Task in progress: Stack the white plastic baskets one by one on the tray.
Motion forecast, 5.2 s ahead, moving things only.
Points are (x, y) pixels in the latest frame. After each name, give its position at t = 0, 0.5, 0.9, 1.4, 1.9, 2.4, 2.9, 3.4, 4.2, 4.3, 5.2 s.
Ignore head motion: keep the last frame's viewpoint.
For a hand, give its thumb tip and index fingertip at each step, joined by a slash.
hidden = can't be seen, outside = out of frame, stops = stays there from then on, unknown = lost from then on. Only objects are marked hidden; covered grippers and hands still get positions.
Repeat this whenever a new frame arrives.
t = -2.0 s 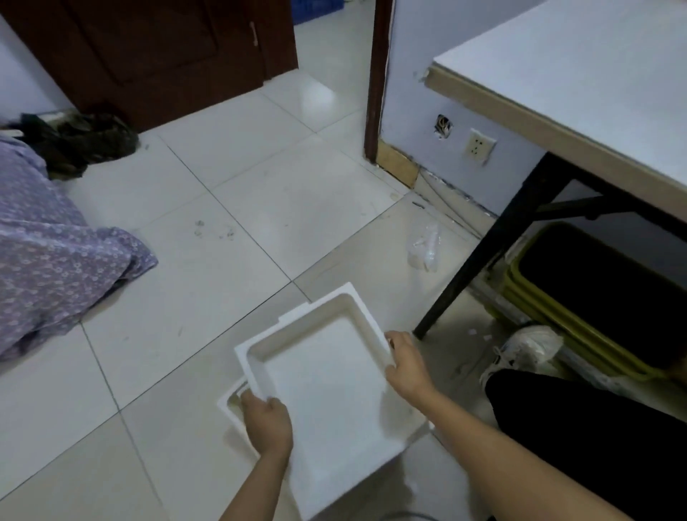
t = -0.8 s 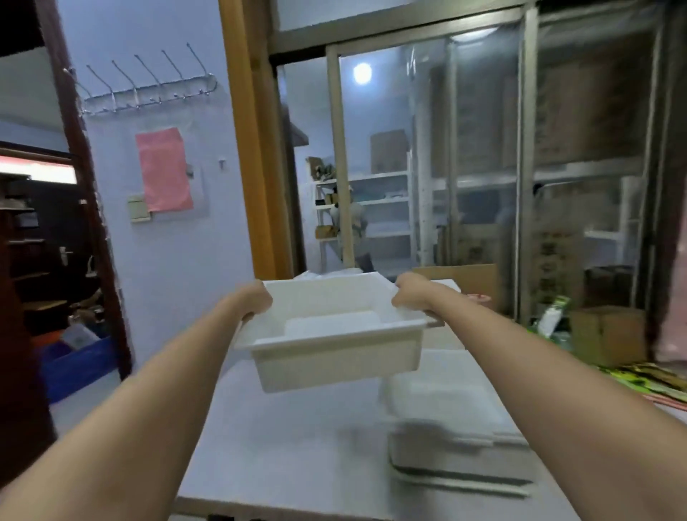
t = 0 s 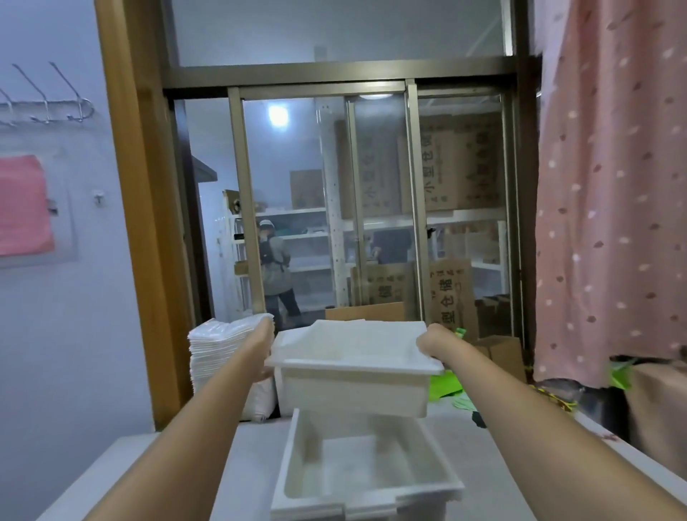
white plastic basket: (354, 363) (356, 347) (334, 354) (343, 368) (359, 339) (350, 340) (358, 380) (362, 431) (362, 454) stops
left hand: (275, 317)/(278, 338) (318, 342)/(302, 353) (270, 346)/(257, 343) (281, 354)/(269, 352) (262, 322)/(257, 360) (299, 326)/(309, 338) (294, 350)/(289, 356) (292, 406)/(292, 412) (289, 441)/(296, 446) (289, 441)/(296, 445) (287, 434)/(289, 451)
right hand: (426, 341)/(426, 348) (406, 341)/(421, 342) (453, 310)/(457, 335) (415, 335)/(410, 343) (421, 330)/(422, 333) (438, 308)/(429, 324) (409, 333)/(409, 335) (410, 381)/(415, 384) (419, 425)/(428, 430) (421, 425)/(429, 428) (426, 417)/(431, 432)

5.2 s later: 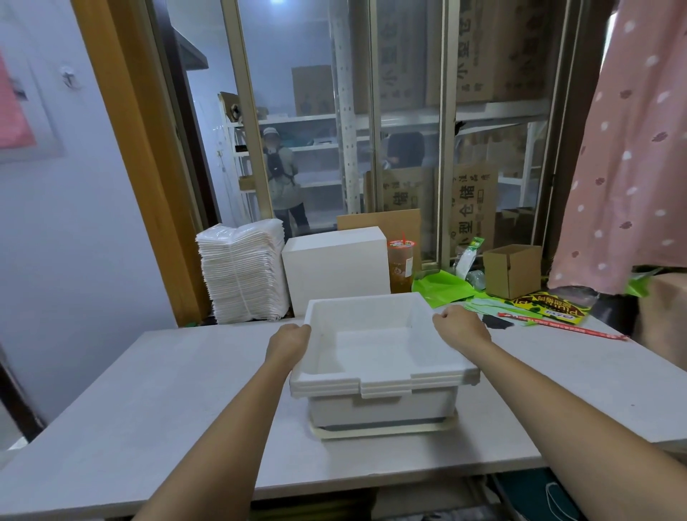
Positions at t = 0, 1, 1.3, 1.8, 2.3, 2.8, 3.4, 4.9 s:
white plastic basket: (378, 349) (368, 362) stops
white plastic basket: hidden outside outside outside outside outside outside (390, 259)
left hand: (303, 328)/(305, 342) outside outside outside outside outside outside (292, 213)/(274, 224)
right hand: (442, 316)/(446, 329) outside outside outside outside outside outside (475, 249)/(483, 242)

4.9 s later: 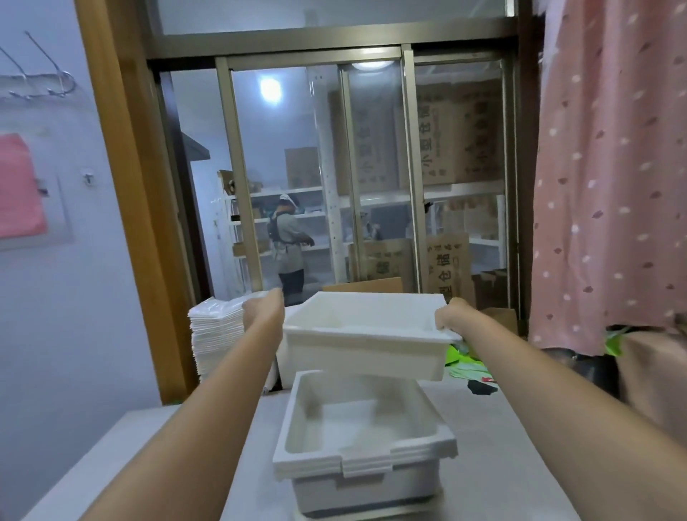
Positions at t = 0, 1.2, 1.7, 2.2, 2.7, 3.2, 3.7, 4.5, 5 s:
white plastic basket: (367, 333) (352, 366) (356, 393) (361, 406) (360, 415) (359, 415) (352, 419) stops
left hand: (278, 294)/(262, 303) (286, 342)/(285, 358) unknown
right hand: (444, 321)/(452, 313) (413, 336)/(410, 344) (423, 352)/(422, 355) (421, 379)/(423, 374) (419, 387)/(414, 390) (422, 384)/(417, 387) (363, 360)/(365, 351) outside outside

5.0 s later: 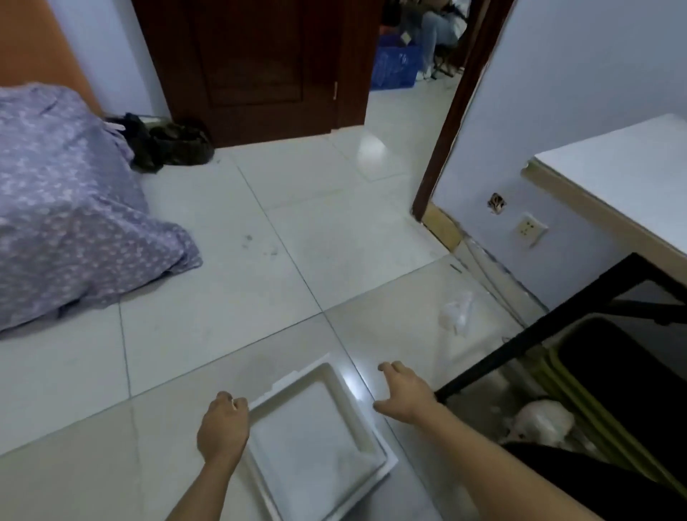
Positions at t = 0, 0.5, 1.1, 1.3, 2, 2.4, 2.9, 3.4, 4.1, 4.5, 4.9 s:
white plastic basket: (311, 440) (311, 440) (312, 435) (315, 431) (350, 325) (408, 178) outside hidden hidden hidden hidden
left hand: (235, 400)/(234, 409) (250, 464)/(237, 468) (271, 461)/(268, 463) (275, 458)/(277, 455) (281, 297)/(277, 309) (311, 102)/(298, 117) outside unknown
right hand: (374, 401)/(380, 365) (366, 433)/(368, 402) (374, 442)/(369, 409) (381, 430)/(378, 401) (421, 322)/(422, 314) (531, 190)/(526, 180) outside unknown

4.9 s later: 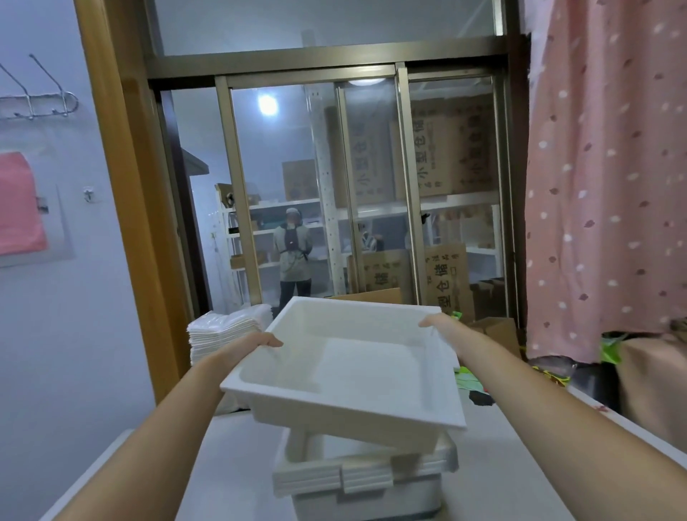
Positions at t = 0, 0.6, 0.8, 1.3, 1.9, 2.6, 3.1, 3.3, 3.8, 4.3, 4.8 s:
white plastic basket: (349, 371) (364, 345) (357, 344) (352, 372) (360, 423) (363, 418) (351, 415) stops
left hand: (283, 344)/(281, 351) (326, 327)/(332, 343) (318, 340)/(324, 352) (291, 356)/(289, 368) (291, 421)/(294, 421) (292, 415)/(296, 416) (56, 461)/(70, 466) outside unknown
right hand: (416, 323)/(425, 332) (429, 336)/(433, 340) (429, 323)/(423, 335) (411, 343)/(410, 353) (416, 393)/(415, 402) (417, 396)/(422, 411) (251, 390)/(274, 386) outside/(71, 518) outside outside outside

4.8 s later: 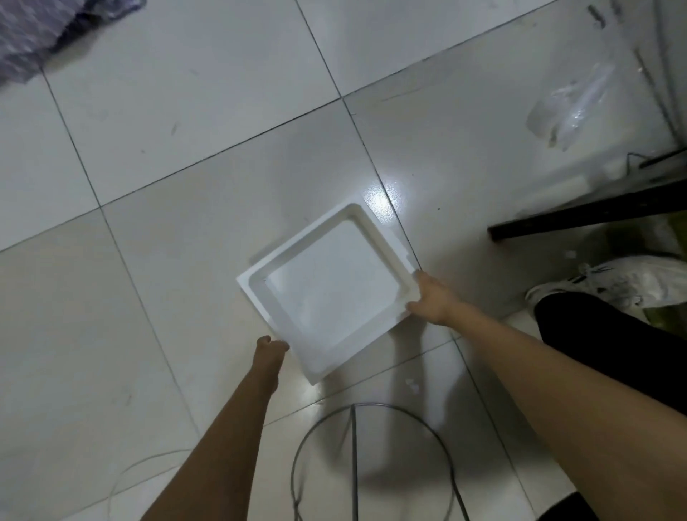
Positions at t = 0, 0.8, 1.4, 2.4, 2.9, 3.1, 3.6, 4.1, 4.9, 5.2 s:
white plastic basket: (330, 288) (346, 57) hidden hidden hidden hidden hidden hidden hidden hidden
left hand: (287, 349)/(275, 343) (192, 90)/(172, 69) unknown
right hand: (407, 306)/(415, 282) (535, 119)/(543, 100) unknown

